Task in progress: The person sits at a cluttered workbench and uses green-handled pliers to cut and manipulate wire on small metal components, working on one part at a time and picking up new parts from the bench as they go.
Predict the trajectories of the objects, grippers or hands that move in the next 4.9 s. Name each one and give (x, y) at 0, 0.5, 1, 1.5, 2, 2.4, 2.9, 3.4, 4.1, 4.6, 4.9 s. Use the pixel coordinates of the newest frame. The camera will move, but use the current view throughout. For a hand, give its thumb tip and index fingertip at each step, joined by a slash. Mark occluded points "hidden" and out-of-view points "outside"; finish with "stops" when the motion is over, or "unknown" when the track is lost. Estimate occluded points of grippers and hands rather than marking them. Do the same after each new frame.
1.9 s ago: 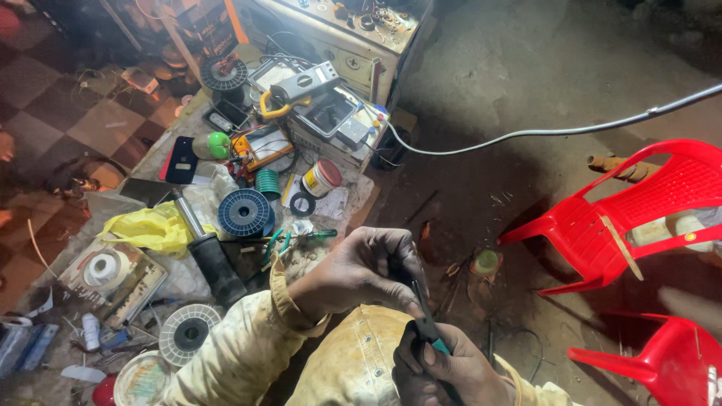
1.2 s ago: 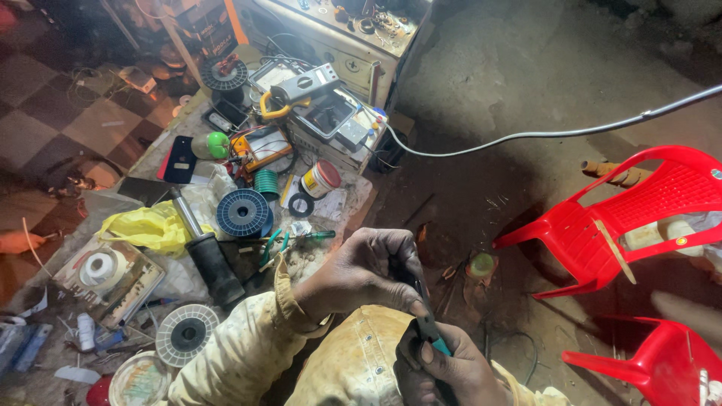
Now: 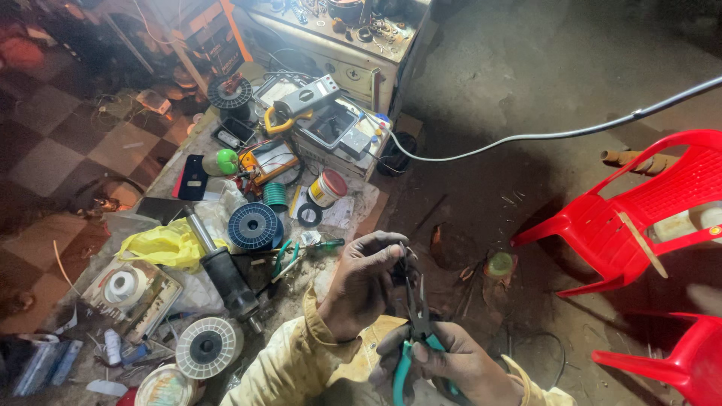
green-handled long-nose pliers: (420, 327) (414, 319) (418, 320) (423, 334) (427, 343) (427, 341) (417, 325) (416, 318) (447, 305) (445, 295) (451, 287)
small metal wire ring: (406, 259) (406, 268) (406, 271) (408, 289) (412, 296) (412, 293) (396, 274) (398, 268) (374, 256) (391, 270) (398, 272)
left hand: (394, 249)/(402, 242) (398, 260)/(411, 250) (398, 265)/(409, 257) (405, 311)/(410, 280) (410, 317)/(405, 286) (413, 315)/(405, 286) (389, 278)/(397, 266) (390, 263)/(397, 258) (353, 251)/(367, 251) (377, 265)/(382, 253) (369, 262)/(394, 270)
right hand: (416, 346)/(385, 345) (411, 337)/(382, 337) (416, 337)/(387, 345) (422, 350)/(414, 363) (426, 362)/(423, 380) (427, 361)/(424, 378) (415, 343)/(410, 359) (422, 332)/(416, 357) (426, 320)/(410, 315) (415, 291)/(415, 261) (414, 279)/(419, 268)

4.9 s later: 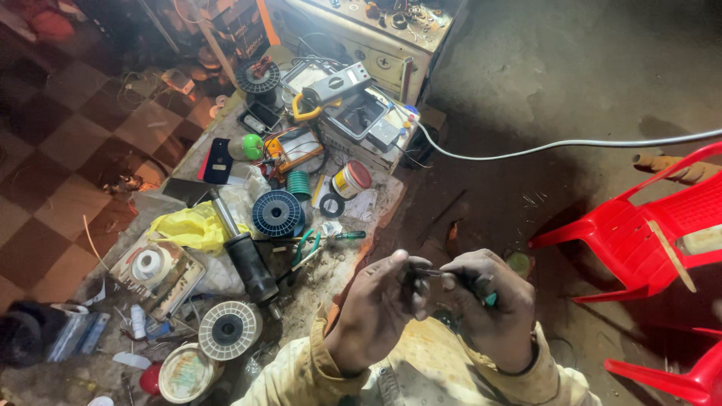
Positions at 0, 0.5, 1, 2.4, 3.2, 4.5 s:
green-handled long-nose pliers: (483, 291) (479, 277) (481, 277) (462, 261) (306, 306) (264, 310)
small metal wire ring: (426, 272) (431, 274) (436, 285) (415, 269) (242, 333) hidden
left hand: (397, 260)/(422, 269) (424, 279)/(419, 271) (429, 291)/(428, 280) (401, 278)/(401, 273) (241, 315)/(235, 315) (257, 319)/(255, 322)
right hand: (444, 281)/(450, 270) (452, 278)/(443, 272) (449, 285)/(441, 278) (439, 268)/(432, 263) (314, 322)/(296, 294) (274, 326)/(246, 299)

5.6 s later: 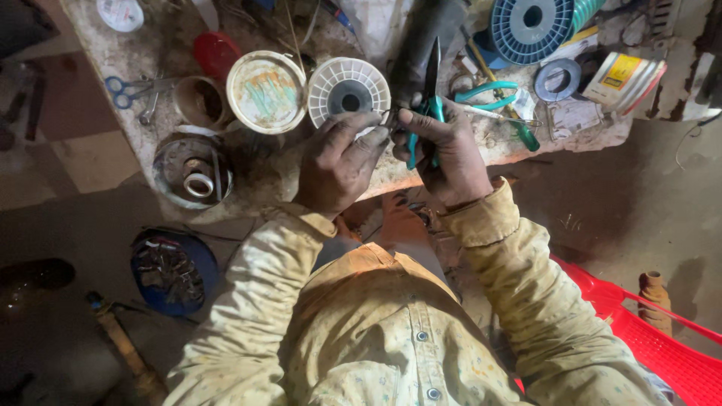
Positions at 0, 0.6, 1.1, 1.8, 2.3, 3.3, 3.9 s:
green-handled long-nose pliers: (431, 99) (392, 110) (403, 113) (426, 103) (434, 95) (625, 354) outside
small metal wire ring: (384, 121) (350, 126) hidden hidden (389, 119) (672, 269) outside
left hand: (383, 145)/(382, 129) (364, 109)/(359, 110) (363, 110)/(360, 107) (362, 109)/(357, 111) (381, 129)/(382, 129) (643, 249)/(666, 238) outside
right hand: (398, 105)/(399, 96) (384, 149)/(388, 91) (385, 141)/(384, 86) (410, 132)/(433, 72) (402, 119)/(411, 89) (630, 400)/(562, 350) outside

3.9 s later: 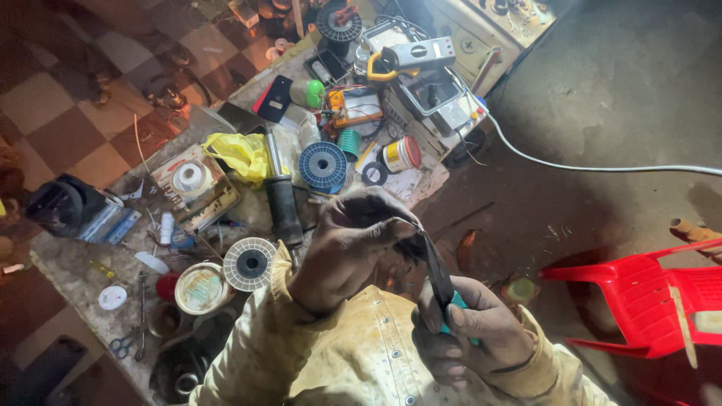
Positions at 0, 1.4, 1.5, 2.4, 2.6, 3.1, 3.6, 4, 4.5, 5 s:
green-handled long-nose pliers: (444, 293) (444, 304) (445, 303) (455, 304) (456, 304) (419, 243) (399, 240) (395, 301) (405, 293) (411, 295)
small metal wire ring: (414, 229) (418, 242) (419, 243) (429, 239) (419, 238) (391, 272) (364, 268) (365, 251) (381, 235) (386, 237)
left hand: (400, 228)/(404, 221) (405, 236)/(407, 228) (405, 238)/(409, 230) (408, 237)/(418, 231) (402, 232)/(407, 219) (385, 274)/(387, 268) (351, 275)/(355, 269) (355, 249)/(358, 240) (375, 239)/(378, 230) (378, 237)/(379, 228)
right hand: (459, 313)/(441, 328) (456, 321)/(440, 334) (459, 319)/(442, 335) (474, 311)/(450, 328) (467, 322)/(430, 326) (402, 276)/(403, 258) (392, 261)/(385, 251) (401, 322)/(380, 318) (406, 314)/(388, 308) (418, 322)/(395, 320)

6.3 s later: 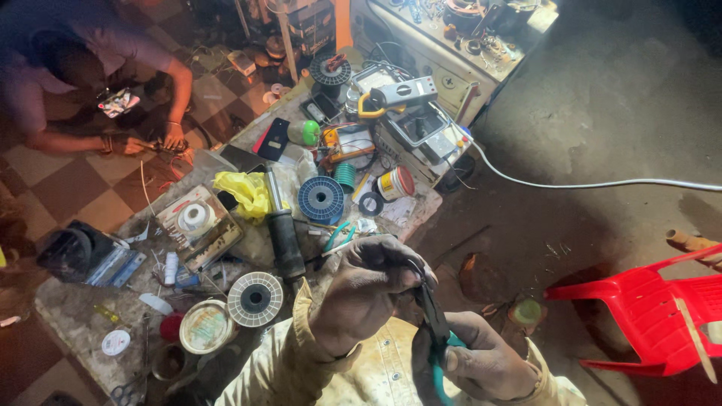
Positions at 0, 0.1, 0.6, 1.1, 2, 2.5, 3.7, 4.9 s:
green-handled long-nose pliers: (438, 329) (442, 328) (448, 336) (443, 327) (434, 314) (475, 270) (421, 283) (316, 286)
small metal wire ring: (416, 273) (421, 275) (428, 280) (431, 264) (412, 250) (405, 265) (374, 279) (273, 294)
left hand: (406, 277)/(410, 264) (407, 281)/(410, 267) (419, 290)/(413, 273) (421, 273)/(414, 261) (402, 237)/(410, 239) (402, 245)/(413, 239) (367, 281)/(365, 278) (275, 287)/(272, 288)
right hand: (455, 359)/(422, 347) (460, 351)/(438, 366) (469, 359)/(449, 379) (460, 347)/(439, 364) (445, 327)/(410, 309) (451, 289)/(447, 276) (420, 305)/(414, 264) (325, 307)/(309, 268)

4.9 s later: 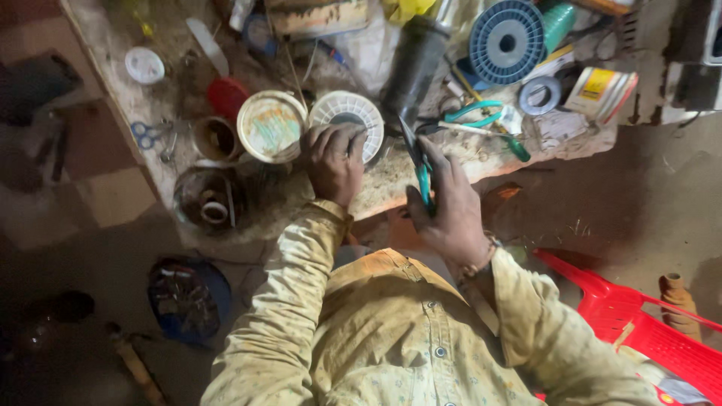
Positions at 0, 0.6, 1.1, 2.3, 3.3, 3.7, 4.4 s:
green-handled long-nose pliers: (420, 164) (384, 138) (383, 137) (493, 169) (410, 153) (379, 147) (385, 159)
small metal wire ring: (359, 132) (363, 134) (362, 133) (443, 176) (355, 140) (360, 138) (364, 143)
left hand: (365, 125)/(361, 124) (364, 135)/(360, 136) (366, 137)/(363, 134) (433, 176)/(432, 164) (357, 132)/(353, 131) (366, 138)/(362, 139) (369, 136)/(364, 139)
right hand: (411, 192)/(426, 138) (381, 168)/(383, 111) (380, 170)/(384, 110) (471, 197)/(480, 164) (403, 180)/(416, 135) (381, 179)/(379, 129) (386, 184)/(386, 135)

